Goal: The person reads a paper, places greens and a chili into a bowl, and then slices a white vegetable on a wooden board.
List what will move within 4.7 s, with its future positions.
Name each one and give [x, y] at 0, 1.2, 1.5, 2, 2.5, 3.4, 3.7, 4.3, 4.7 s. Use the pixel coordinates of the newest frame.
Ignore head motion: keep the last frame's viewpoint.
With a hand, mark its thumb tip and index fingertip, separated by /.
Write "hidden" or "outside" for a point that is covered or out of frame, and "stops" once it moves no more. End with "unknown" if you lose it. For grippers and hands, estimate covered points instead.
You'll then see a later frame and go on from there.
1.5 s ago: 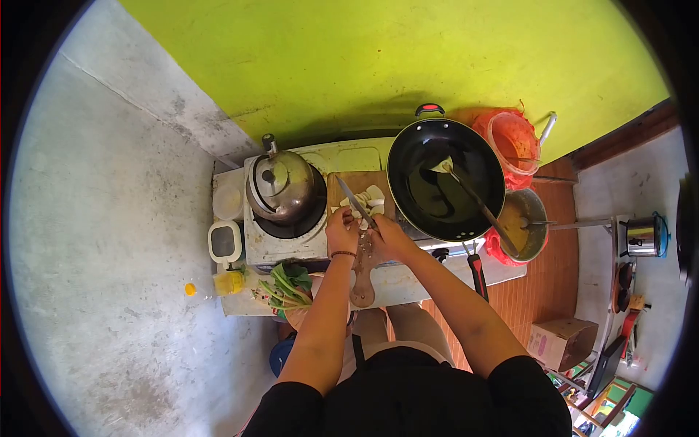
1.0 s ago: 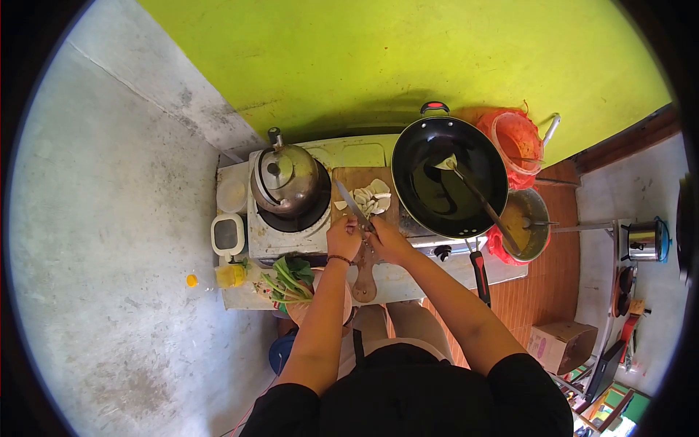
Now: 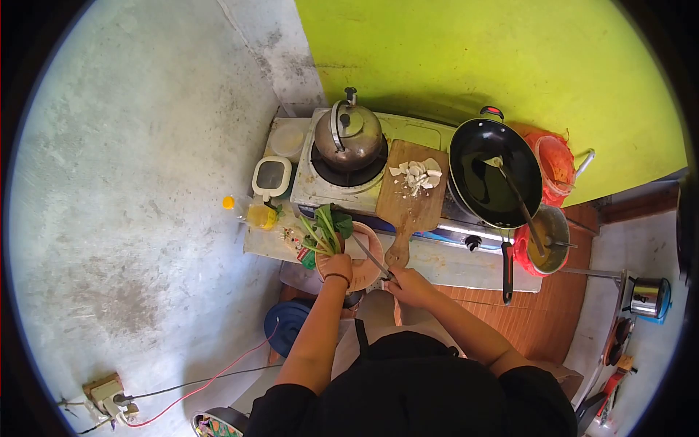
kitchen knife: [371, 258] [420, 229] [417, 226] [414, 206] [415, 214] [414, 211] [410, 211] [410, 202] [410, 211]
left hand: [345, 266]/[344, 264] [408, 219]/[407, 209] [406, 218]/[406, 209] [402, 209]/[401, 198] [401, 207]/[402, 198] [396, 207]/[399, 199] stops
right hand: [385, 285]/[392, 276] [430, 261]/[430, 235] [427, 259]/[424, 232] [428, 239]/[423, 215] [423, 244]/[418, 217] [423, 244]/[420, 217] [420, 242]/[416, 217] [421, 236]/[418, 210] [421, 242]/[415, 216]

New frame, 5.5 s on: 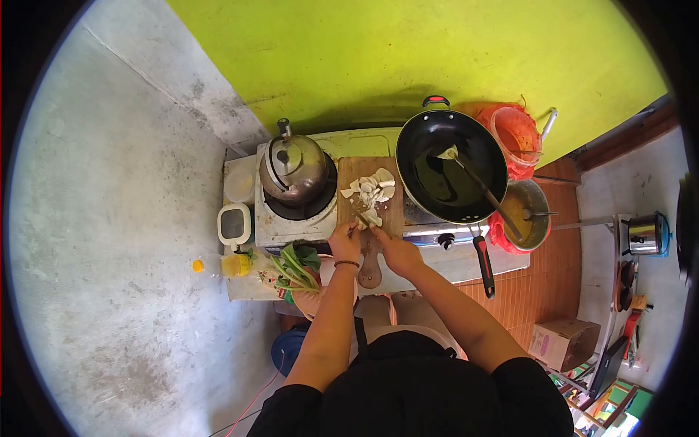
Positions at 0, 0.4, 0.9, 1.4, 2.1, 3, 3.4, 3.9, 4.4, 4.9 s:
kitchen knife: [365, 222] [365, 221] [368, 229] [366, 228] [369, 226] [372, 236] [371, 233] [370, 222] stops
right hand: [386, 248]/[374, 224] [384, 257]/[378, 232] [385, 261]/[379, 239] [383, 256]/[372, 232] [385, 259]/[379, 233] [390, 264]/[381, 241] [388, 262]/[378, 237] [391, 251]/[380, 227] [397, 258]/[389, 234] [392, 261]/[384, 239]

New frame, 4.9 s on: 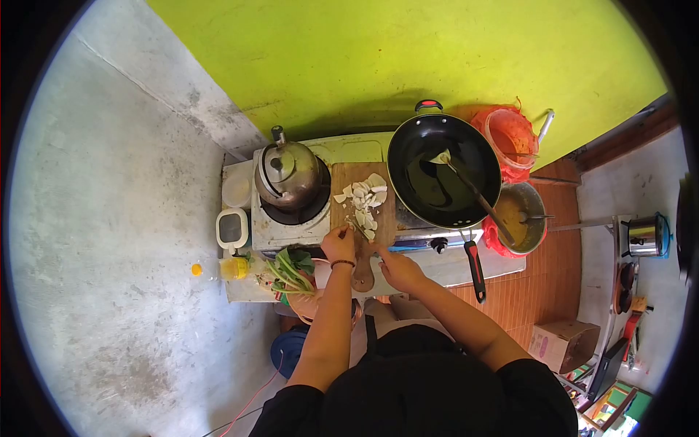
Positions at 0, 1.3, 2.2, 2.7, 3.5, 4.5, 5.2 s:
kitchen knife: [362, 233] [363, 234] [365, 217] [364, 234] [327, 286] [336, 286] [342, 287]
left hand: [349, 227]/[344, 225] [343, 221]/[341, 221] [349, 210]/[349, 202] [346, 228]/[342, 219] [309, 291]/[306, 284] [329, 281]/[332, 275] [338, 294]/[322, 272]
right hand: [383, 265]/[375, 244] [388, 265]/[378, 243] [393, 241]/[377, 221] [387, 263]/[376, 240] [358, 306]/[340, 288] [361, 308]/[346, 288] [362, 309]/[350, 287]

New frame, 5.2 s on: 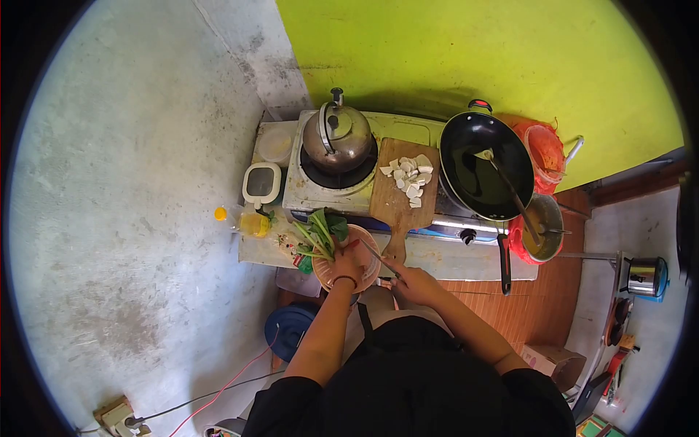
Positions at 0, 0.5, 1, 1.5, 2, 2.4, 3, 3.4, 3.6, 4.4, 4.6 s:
kitchen knife: [378, 257] [378, 260] [375, 253] [386, 242] [412, 219] [415, 209] [408, 207] stops
small beige food chunk: hidden hidden [351, 252] [369, 237] [394, 204] [398, 196] stops
small beige food chunk: hidden hidden [343, 255] [357, 239] [382, 207] [390, 199] hidden hidden hidden hidden hidden
left hand: [361, 268]/[349, 244] [352, 260]/[344, 245] [348, 252]/[349, 245] [367, 242]/[366, 228] [397, 209]/[390, 200] [400, 203]/[395, 190] [394, 206]/[396, 195] stops
right hand: [395, 283]/[386, 258] [395, 286]/[386, 262] [394, 282]/[385, 258] [406, 277]/[399, 249] [425, 257]/[424, 228] [425, 245]/[424, 219] [419, 244]/[418, 221] [417, 241]/[414, 219] stops

